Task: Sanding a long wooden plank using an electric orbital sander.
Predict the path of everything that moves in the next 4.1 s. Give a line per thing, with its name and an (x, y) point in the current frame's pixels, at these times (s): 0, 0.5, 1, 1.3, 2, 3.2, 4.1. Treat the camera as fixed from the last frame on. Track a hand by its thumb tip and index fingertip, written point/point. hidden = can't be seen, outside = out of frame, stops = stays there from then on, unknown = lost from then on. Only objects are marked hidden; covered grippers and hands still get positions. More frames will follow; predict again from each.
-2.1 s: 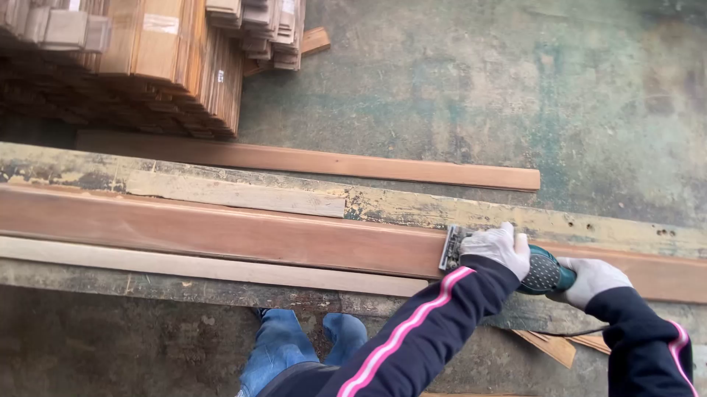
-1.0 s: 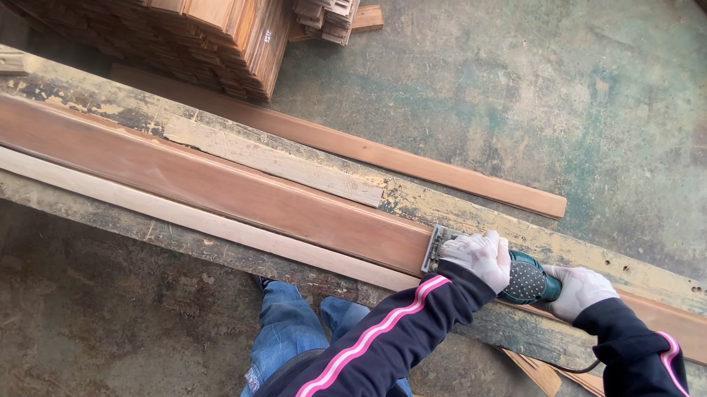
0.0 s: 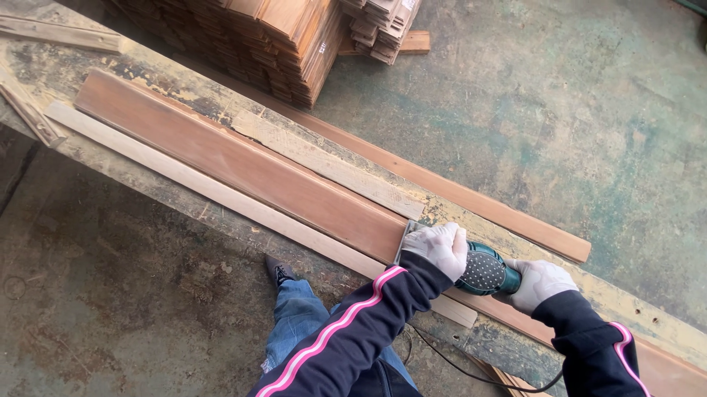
teal electric orbital sander: (475, 268) (419, 243) (398, 235) (388, 232) (324, 200) (202, 148) (124, 86)
left hand: (461, 233)/(456, 242) (404, 203)/(403, 212) (383, 192)/(383, 201) (374, 190)/(376, 197) (309, 154)/(312, 164) (182, 102)/(194, 111) (98, 36)/(118, 47)
right hand: (494, 296)/(498, 271) (442, 273)/(451, 251) (422, 263)/(430, 243) (414, 261)/(422, 240) (344, 232)/(359, 216) (218, 180)/(240, 167) (149, 111)/(168, 105)

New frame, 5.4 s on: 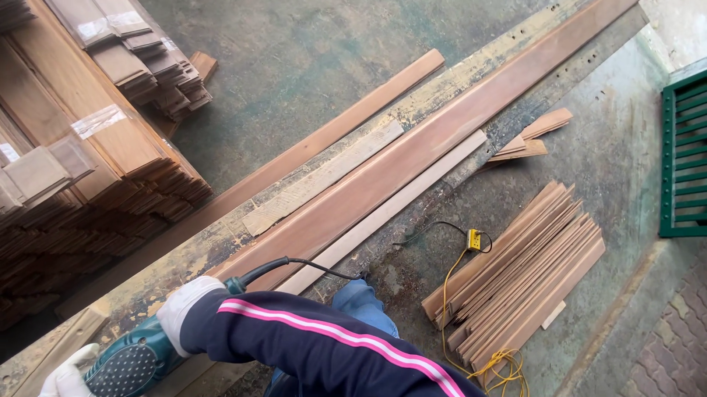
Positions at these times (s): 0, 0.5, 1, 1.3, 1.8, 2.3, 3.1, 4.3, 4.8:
teal electric orbital sander: (129, 364) (168, 358) (379, 262) (522, 145) (560, 57) (558, 62) (550, 64) (506, 97) (497, 111)
right hand: (190, 346)/(185, 332) (205, 364)/(203, 354) (435, 253)/(421, 243) (562, 140)/(548, 135) (585, 56)/(569, 50) (576, 67)/(559, 59) (568, 68)/(550, 59) (532, 96)/(513, 83) (522, 108)/(504, 97)

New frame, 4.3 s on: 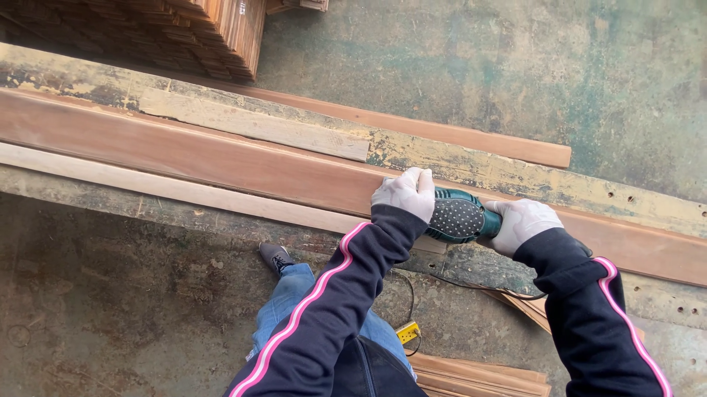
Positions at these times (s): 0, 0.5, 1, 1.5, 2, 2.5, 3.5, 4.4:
teal electric orbital sander: (449, 215) (418, 217) (379, 213) (351, 206) (335, 197) (310, 195) (238, 181) (143, 164)
left hand: (427, 173)/(425, 180) (391, 174)/(392, 183) (349, 169)/(352, 178) (318, 162)/(323, 174) (304, 155)/(308, 165) (277, 151)/(284, 161) (200, 137)/(212, 148) (100, 116)/(119, 127)
right hand: (478, 242)/(481, 212) (448, 242)/(450, 214) (412, 238)/(417, 214) (384, 229)/(391, 207) (367, 222)/(373, 200) (340, 220)/(348, 195) (262, 208)/(278, 180) (170, 188)/(188, 162)

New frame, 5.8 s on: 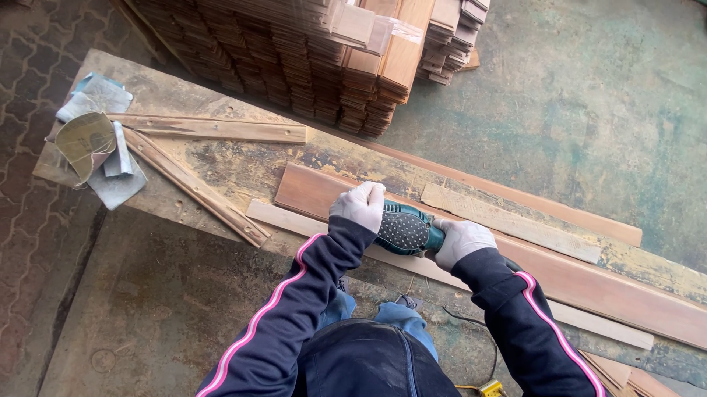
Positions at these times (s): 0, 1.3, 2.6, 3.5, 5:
teal electric orbital sander: (400, 229) (294, 191) outside outside (645, 317)
left hand: (379, 186)/(380, 188) (267, 148)/(279, 145) outside outside (637, 284)/(624, 284)
right hand: (426, 254)/(431, 229) (331, 215)/(337, 203) outside outside (669, 336)/(660, 309)

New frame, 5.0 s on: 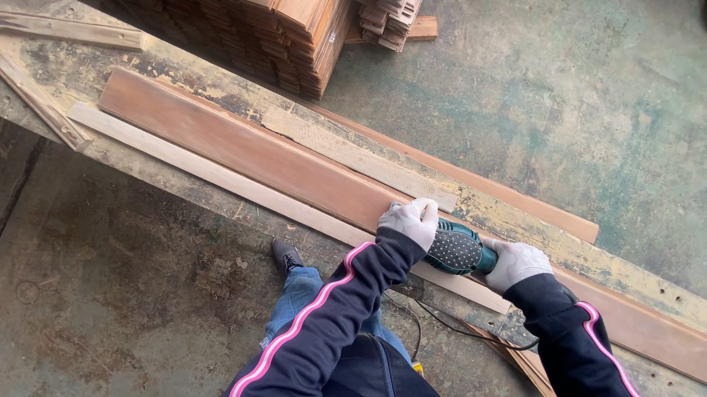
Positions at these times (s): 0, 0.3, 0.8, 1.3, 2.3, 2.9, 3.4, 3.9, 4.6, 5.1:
teal electric orbital sander: (449, 247) (423, 236) (360, 209) (295, 179) (159, 119) (90, 86) (56, 69) (37, 58) (9, 41) outside
left hand: (432, 205)/(431, 210) (406, 193)/(405, 199) (339, 164)/(343, 171) (271, 130)/(279, 140) (130, 68)/(148, 78) (65, 35)/(87, 43) (27, 17)/(54, 25) (9, 5)/(35, 12) outside/(16, 0) outside
right hand: (472, 271)/(477, 247) (450, 260)/(453, 235) (386, 235)/(394, 212) (317, 210)/(334, 185) (180, 149)/(200, 126) (112, 115)/(135, 99) (90, 97)/(109, 87) (76, 88)/(93, 75) (50, 66)/(64, 64) (35, 70)/(52, 70)

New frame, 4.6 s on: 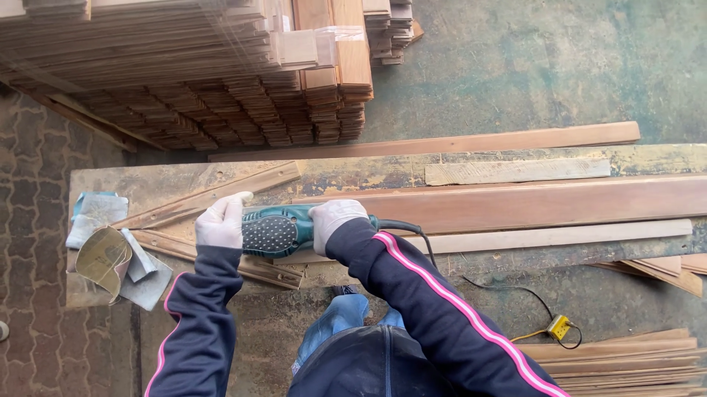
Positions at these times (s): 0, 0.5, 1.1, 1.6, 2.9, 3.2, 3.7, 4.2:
teal electric orbital sander: (272, 232) (259, 232) (545, 221) outside (706, 180) (692, 184) (675, 188) (655, 195)
left hand: (239, 200)/(249, 194) (226, 196)/(230, 191) (531, 189)/(517, 187) outside (687, 156)/(681, 167) (671, 160)/(664, 172) (652, 166)/(646, 176) (629, 171)/(623, 182)
right hand: (323, 236)/(320, 227) (314, 245)/(314, 238) (587, 239)/(576, 228) outside outside/(702, 172) outside/(689, 174) (694, 198)/(676, 180) (676, 205)/(661, 187)

